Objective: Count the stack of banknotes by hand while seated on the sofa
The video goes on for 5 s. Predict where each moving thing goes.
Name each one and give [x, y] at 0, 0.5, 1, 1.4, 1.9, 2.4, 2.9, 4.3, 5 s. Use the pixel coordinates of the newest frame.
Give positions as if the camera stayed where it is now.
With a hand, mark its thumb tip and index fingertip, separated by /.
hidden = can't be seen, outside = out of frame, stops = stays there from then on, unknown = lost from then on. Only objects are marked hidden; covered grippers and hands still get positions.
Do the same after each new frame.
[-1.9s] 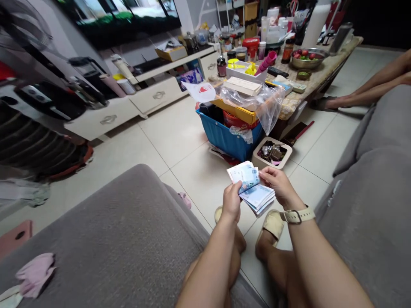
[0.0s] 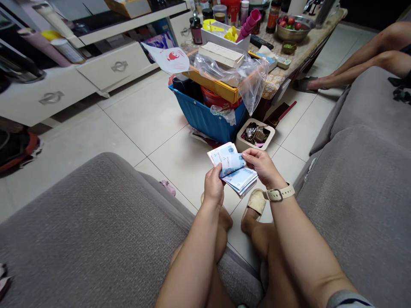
left hand: [222, 162]/[227, 162] [227, 165]/[228, 168] [223, 164]/[227, 162] [221, 163]/[226, 162] [221, 163]/[226, 162] [226, 165]/[228, 164] [230, 167]/[229, 168] [223, 162]/[227, 161] [229, 165]/[230, 162]

